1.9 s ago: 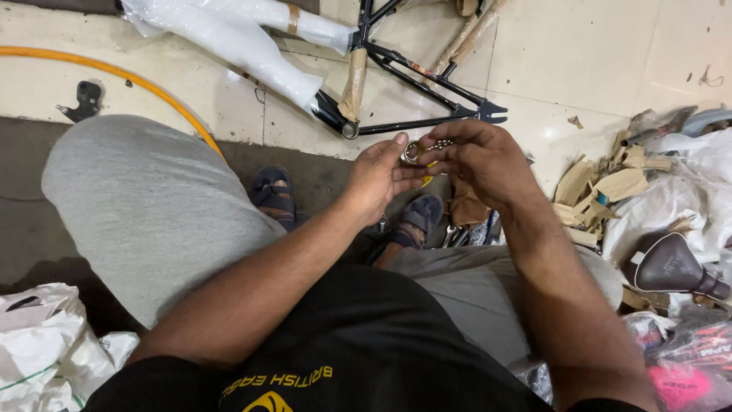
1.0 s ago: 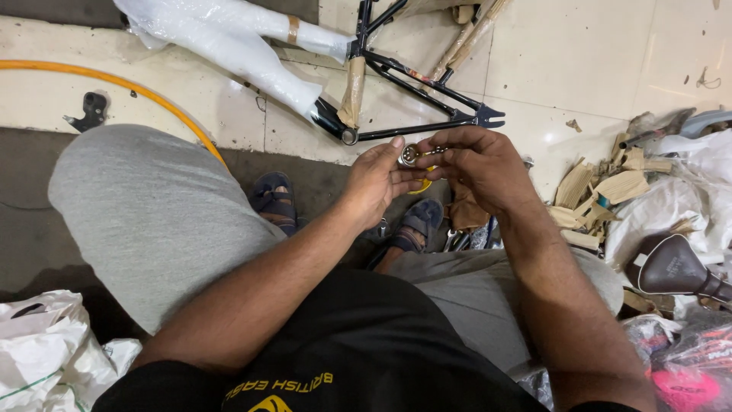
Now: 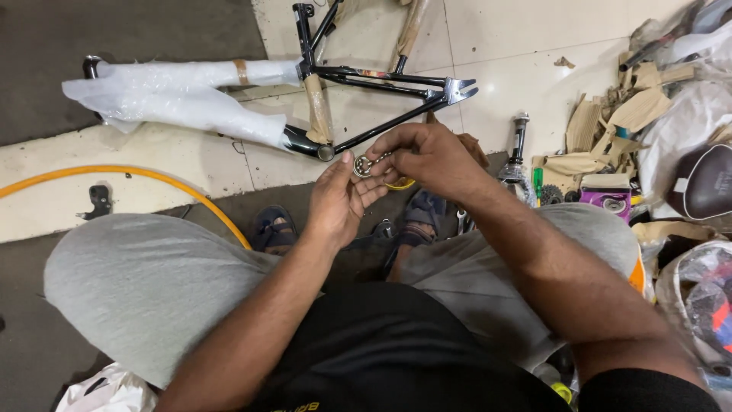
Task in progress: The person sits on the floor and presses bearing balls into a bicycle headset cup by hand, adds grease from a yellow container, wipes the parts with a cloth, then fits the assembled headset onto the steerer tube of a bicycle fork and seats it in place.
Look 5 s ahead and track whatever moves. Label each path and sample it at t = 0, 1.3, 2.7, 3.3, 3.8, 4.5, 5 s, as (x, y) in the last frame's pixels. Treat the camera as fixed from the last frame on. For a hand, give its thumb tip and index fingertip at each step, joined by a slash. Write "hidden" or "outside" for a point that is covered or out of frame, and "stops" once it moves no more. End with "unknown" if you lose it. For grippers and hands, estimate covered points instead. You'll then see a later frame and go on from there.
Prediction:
silver bearing cup: (363, 166) (351, 153) (352, 134) (365, 150) (373, 149) (359, 143) (362, 138)
left hand: (344, 152)/(369, 156) (330, 144)/(346, 149) (330, 124)/(350, 133) (343, 132)/(365, 142) (351, 144)/(370, 142) (337, 147)/(353, 148) (341, 148)/(356, 142)
right hand: (397, 158)/(376, 154) (386, 210)/(385, 198) (376, 182)/(358, 168) (369, 172)/(361, 129) (364, 173)/(363, 136) (391, 178)/(363, 165) (387, 195)/(360, 147)

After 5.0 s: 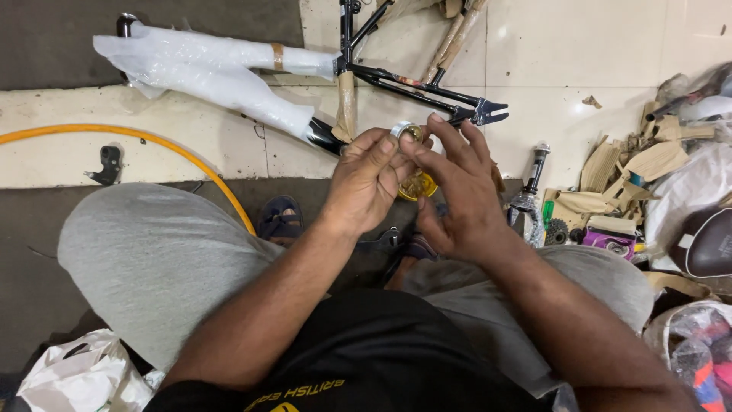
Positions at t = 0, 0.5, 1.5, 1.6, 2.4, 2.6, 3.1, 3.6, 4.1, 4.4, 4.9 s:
silver bearing cup: (407, 135) (419, 155) (424, 153) (426, 155) (402, 124) (408, 130) (425, 149) (413, 135) (402, 120) (408, 124) (407, 124)
left hand: (386, 142)/(400, 139) (398, 150)/(415, 143) (400, 151)/(413, 146) (402, 150)/(411, 151) (381, 136)/(389, 128) (389, 138)/(398, 129) (400, 146)/(410, 151) (393, 144)/(400, 133) (392, 132)/(392, 124) (396, 138)/(397, 124) (403, 144)/(404, 129)
right hand: (425, 196)/(412, 144) (416, 176)/(424, 128) (415, 174)/(431, 135) (419, 172)/(428, 136) (416, 188)/(410, 133) (435, 188)/(448, 120) (423, 164)/(452, 139) (441, 185)/(495, 126) (423, 175)/(420, 130) (451, 173)/(432, 128) (421, 198)/(417, 138)

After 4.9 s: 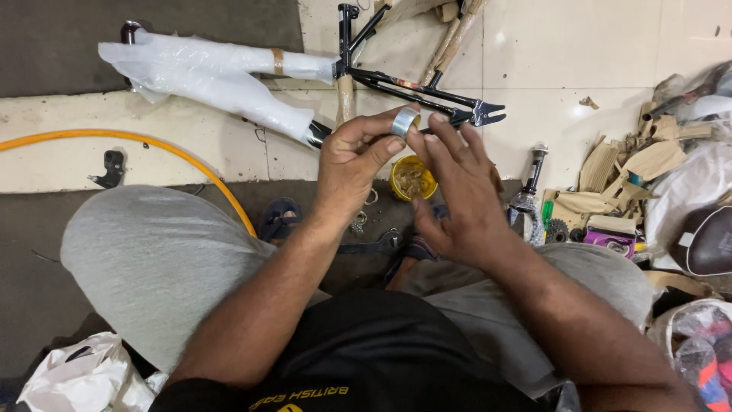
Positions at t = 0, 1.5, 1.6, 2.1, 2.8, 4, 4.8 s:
silver bearing cup: (405, 122) (431, 167) (429, 165) (414, 151) hidden (414, 129) (413, 146)
left hand: (401, 142)/(402, 127) (417, 172)/(429, 148) (420, 173)/(433, 150) (421, 159)/(430, 138) (412, 145)/(415, 131) (403, 138)/(407, 106) (390, 147)/(417, 117)
right hand: (420, 195)/(415, 136) (469, 175)/(467, 104) (468, 178)/(459, 108) (469, 178)/(457, 113) (446, 184)/(444, 118) (416, 200)/(458, 118) (475, 181)/(474, 145)

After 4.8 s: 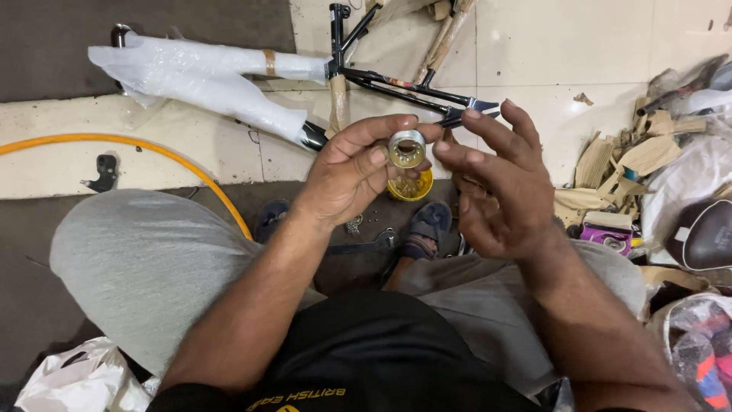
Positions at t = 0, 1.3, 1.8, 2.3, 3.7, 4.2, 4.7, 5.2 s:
silver bearing cup: (407, 149) (417, 157) hidden hidden hidden hidden hidden (298, 199)
left hand: (384, 150)/(411, 120) (412, 153)/(409, 100) (343, 94)/(345, 106) (342, 110)/(336, 83) (351, 129)/(345, 89) (356, 127)/(353, 90) (336, 93)/(356, 103) (338, 91)/(363, 110)
right hand: (469, 184)/(467, 148) (407, 171)/(424, 143) (346, 211)/(342, 199) (348, 205)/(350, 200) (366, 218)/(362, 204) (370, 220)/(371, 213) (368, 151)/(369, 144) (385, 105)/(383, 100)

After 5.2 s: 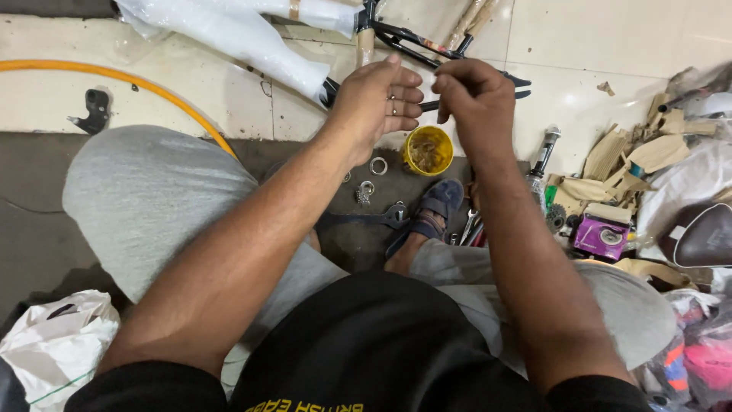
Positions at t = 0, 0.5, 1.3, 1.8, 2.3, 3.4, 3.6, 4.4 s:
small plastic bearing packet: (365, 192) (365, 192) (365, 188) (454, 132) (454, 107) (481, 108) (481, 111) hidden
bunch of steel bearing balls: hidden hidden hidden hidden hidden (422, 109) (419, 106) (410, 91)
left hand: (394, 57)/(416, 83) (396, 45)/(416, 63) (400, 47)/(416, 70) (447, 106)/(454, 116) (434, 90)/(440, 87) (401, 76)/(437, 80) (403, 74)/(435, 78) (395, 54)/(427, 59)
right hand: (441, 80)/(439, 74) (371, 188)/(373, 181) (376, 195)/(376, 187) (470, 143)/(471, 128) (445, 128)/(465, 100) (483, 113)/(487, 91) (477, 121)/(482, 89) (403, 197)/(406, 191)

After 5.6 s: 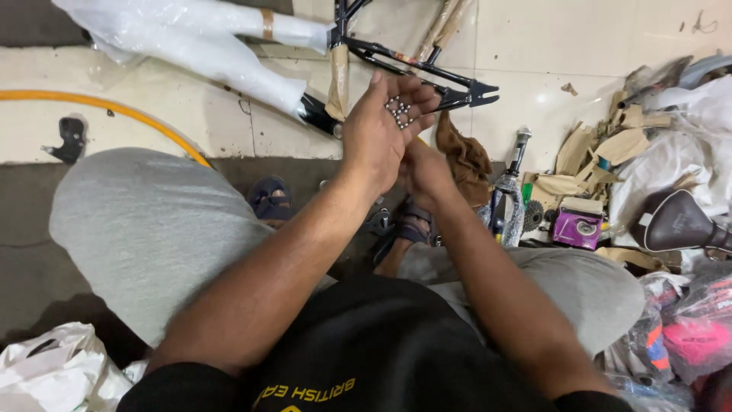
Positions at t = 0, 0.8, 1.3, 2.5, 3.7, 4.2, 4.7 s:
bunch of steel bearing balls: (399, 111) (418, 133) (431, 148) (430, 156) (431, 164) (451, 157) (450, 163)
left hand: (376, 75)/(414, 84) (419, 115)/(450, 92) (351, 76)/(426, 80) (349, 73)/(439, 78) (353, 88)/(448, 89) (365, 89)/(451, 90) (374, 90)/(453, 96)
right hand: (405, 142)/(389, 144) (429, 115)/(410, 110) (435, 135)/(419, 132) (437, 130)/(414, 133) (437, 146)/(412, 145) (460, 132)/(435, 135) (455, 136)/(428, 136)

